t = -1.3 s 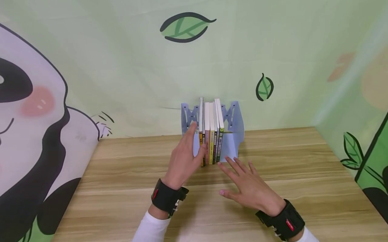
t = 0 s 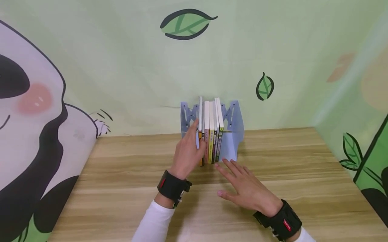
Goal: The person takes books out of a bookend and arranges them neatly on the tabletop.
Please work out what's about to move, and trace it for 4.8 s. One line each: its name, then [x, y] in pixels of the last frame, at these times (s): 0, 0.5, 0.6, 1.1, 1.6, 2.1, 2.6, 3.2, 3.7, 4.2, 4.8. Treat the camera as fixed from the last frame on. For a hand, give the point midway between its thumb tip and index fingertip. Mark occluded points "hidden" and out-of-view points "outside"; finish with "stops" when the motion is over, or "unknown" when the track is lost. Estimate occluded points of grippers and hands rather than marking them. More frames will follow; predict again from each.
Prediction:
blue geography book with Big Ben cover: [200, 129] [200, 129] [200, 129] [200, 127] [199, 126] [198, 127] [198, 126] [199, 122] [198, 119] [199, 112] [200, 105]
left hand: [198, 128] [198, 128] [198, 129] [198, 129] [197, 128] [196, 128] [196, 128] [196, 125] [196, 121] [196, 115] [194, 106]

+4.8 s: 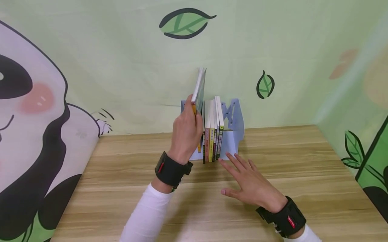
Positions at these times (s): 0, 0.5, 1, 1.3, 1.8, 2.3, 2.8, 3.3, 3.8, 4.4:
blue geography book with Big Ben cover: [199, 104] [198, 96] [197, 88] [193, 78] [189, 75] [187, 74] [185, 75] [195, 90] [205, 104] [212, 122]
left hand: [194, 104] [193, 98] [190, 92] [183, 88] [178, 91] [172, 95] [169, 98] [172, 104] [181, 114] [188, 129]

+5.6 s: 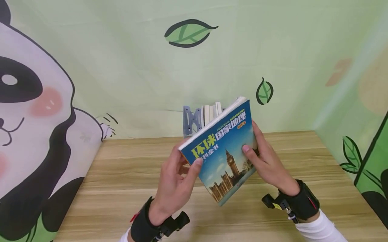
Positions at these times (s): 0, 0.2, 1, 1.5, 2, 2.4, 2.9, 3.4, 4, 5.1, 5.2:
blue geography book with Big Ben cover: [222, 150] [222, 151] [221, 151] [223, 146] [219, 150] [218, 152] [220, 159] [221, 168] [220, 173] [220, 178] [220, 178]
left hand: [197, 148] [198, 149] [195, 146] [193, 149] [198, 159] [196, 160] [195, 160] [195, 164] [195, 167] [195, 171] [195, 172]
right hand: [241, 132] [242, 132] [244, 139] [247, 136] [243, 140] [240, 145] [242, 152] [242, 158] [241, 162] [237, 164] [237, 163]

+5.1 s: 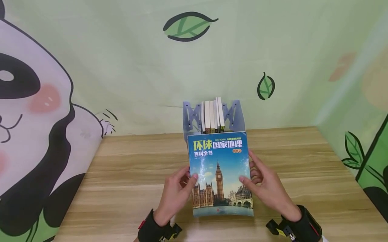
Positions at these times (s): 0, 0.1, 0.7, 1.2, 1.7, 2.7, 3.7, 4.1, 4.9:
blue geography book with Big Ben cover: [221, 175] [221, 175] [221, 180] [221, 184] [222, 187] [222, 192] [221, 196] stops
left hand: [195, 168] [195, 168] [195, 173] [196, 177] [196, 181] [198, 184] [196, 189] [195, 188] [196, 175]
right hand: [238, 160] [237, 160] [235, 162] [235, 165] [235, 168] [232, 174] [232, 176] [233, 172] [232, 170]

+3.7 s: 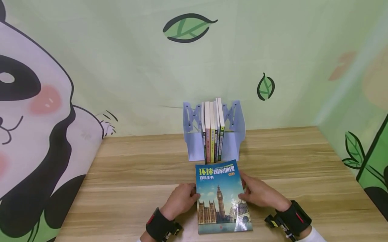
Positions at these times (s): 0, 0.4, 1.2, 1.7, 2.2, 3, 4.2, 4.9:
left hand: [196, 189] [195, 189] [196, 175] [199, 168] [200, 153] [200, 137] [202, 132] [200, 132]
right hand: [232, 176] [234, 172] [232, 170] [230, 168] [230, 165] stops

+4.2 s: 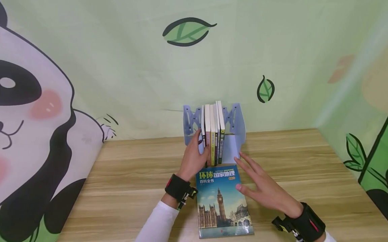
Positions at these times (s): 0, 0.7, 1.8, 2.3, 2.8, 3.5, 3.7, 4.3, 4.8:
dark illustrated book with black spine: [203, 134] [202, 133] [201, 125] [199, 119] [198, 113] [196, 107] [196, 105] [193, 98] [191, 96]
left hand: [202, 135] [200, 134] [200, 130] [199, 125] [198, 121] [194, 116] [193, 115] [187, 110] [185, 111]
right hand: [231, 168] [232, 168] [233, 169] [231, 173] [231, 172] [231, 169] [231, 167] [232, 164] [232, 160]

